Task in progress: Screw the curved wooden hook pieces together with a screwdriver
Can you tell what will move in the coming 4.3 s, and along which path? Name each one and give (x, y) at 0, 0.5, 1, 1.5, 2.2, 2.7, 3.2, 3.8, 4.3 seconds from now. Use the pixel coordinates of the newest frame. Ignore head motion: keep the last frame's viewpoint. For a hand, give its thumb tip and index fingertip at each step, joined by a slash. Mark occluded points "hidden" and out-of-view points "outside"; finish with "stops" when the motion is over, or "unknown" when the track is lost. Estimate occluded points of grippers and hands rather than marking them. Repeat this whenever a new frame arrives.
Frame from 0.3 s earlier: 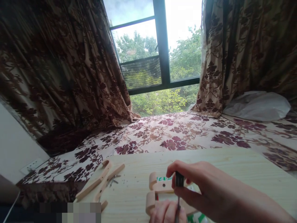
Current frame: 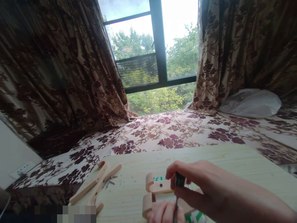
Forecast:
black-handled screwdriver: (179, 188) (177, 183) (176, 189) (177, 187) (179, 184) (172, 192) hidden hidden hidden
right hand: (180, 193)/(171, 191) (179, 186)/(165, 179) (178, 194)/(164, 187) (180, 197)/(168, 189) (180, 191)/(178, 192) (174, 193)/(174, 195) (175, 186)/(180, 197) (174, 188)/(183, 197) (170, 189)/(176, 195)

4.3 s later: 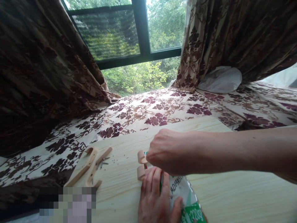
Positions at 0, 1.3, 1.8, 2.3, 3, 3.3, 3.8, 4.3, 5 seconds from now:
right hand: (158, 163)/(163, 166) (162, 161)/(167, 165) (168, 161)/(167, 166) (165, 159)/(168, 161) (159, 160)/(166, 165) (159, 162)/(166, 166) (160, 160)/(168, 164) (161, 161)/(169, 165) (167, 160)/(167, 163)

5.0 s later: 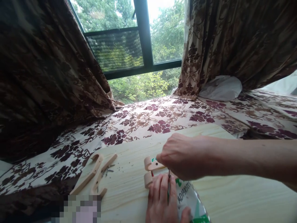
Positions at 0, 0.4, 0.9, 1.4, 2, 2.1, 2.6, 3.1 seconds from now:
right hand: (174, 167)/(174, 170) (173, 165)/(173, 171) (168, 165)/(171, 169) (169, 165)/(172, 169) (171, 166)/(175, 171) (169, 174)/(174, 175) (168, 175)/(174, 178) (166, 173)/(175, 176)

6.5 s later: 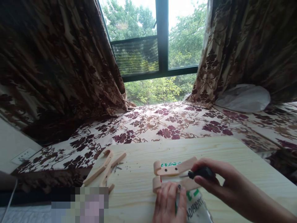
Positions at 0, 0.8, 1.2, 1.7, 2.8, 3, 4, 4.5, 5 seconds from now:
black-handled screwdriver: (199, 174) (199, 179) (200, 177) (195, 177) (182, 170) (181, 171) (175, 169) (172, 168) (174, 173)
left hand: (175, 200)/(185, 189) outside/(185, 189) (193, 220)/(184, 189) outside/(186, 189) (195, 222)/(186, 189) outside/(186, 189) unknown
right hand: (195, 177)/(193, 177) (195, 186)/(191, 182) (196, 183)/(192, 180) (191, 183)/(190, 182) (181, 170)/(185, 172) (180, 169)/(185, 171) (182, 175)/(181, 176) (177, 171)/(176, 172) (177, 173)/(178, 175)

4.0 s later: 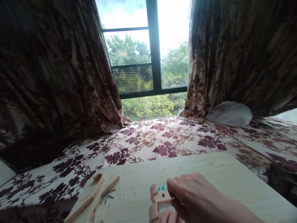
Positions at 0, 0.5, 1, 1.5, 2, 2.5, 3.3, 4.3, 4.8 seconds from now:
black-handled screwdriver: (173, 192) (170, 191) (173, 197) (178, 197) (180, 196) (179, 194) (180, 192) (181, 195) (179, 202)
right hand: (181, 199)/(180, 200) (175, 194)/(174, 195) (175, 196)/(176, 199) (179, 195)/(182, 202) (179, 195)/(182, 199) (179, 194)/(182, 196) (180, 191)/(183, 195) (182, 194)/(183, 197) (181, 200)/(182, 206)

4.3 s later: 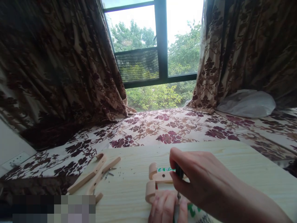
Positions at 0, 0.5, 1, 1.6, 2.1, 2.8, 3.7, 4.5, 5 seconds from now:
black-handled screwdriver: (179, 175) (177, 182) (178, 178) (179, 178) (180, 175) (180, 185) (176, 184) (179, 186) (180, 188)
right hand: (182, 174)/(181, 178) (179, 180)/(180, 186) (175, 176)/(179, 177) (184, 175)/(188, 182) (186, 177)/(190, 179) (186, 178)/(193, 187) (177, 175)/(183, 184) (182, 179)/(191, 185) (185, 177)/(182, 183)

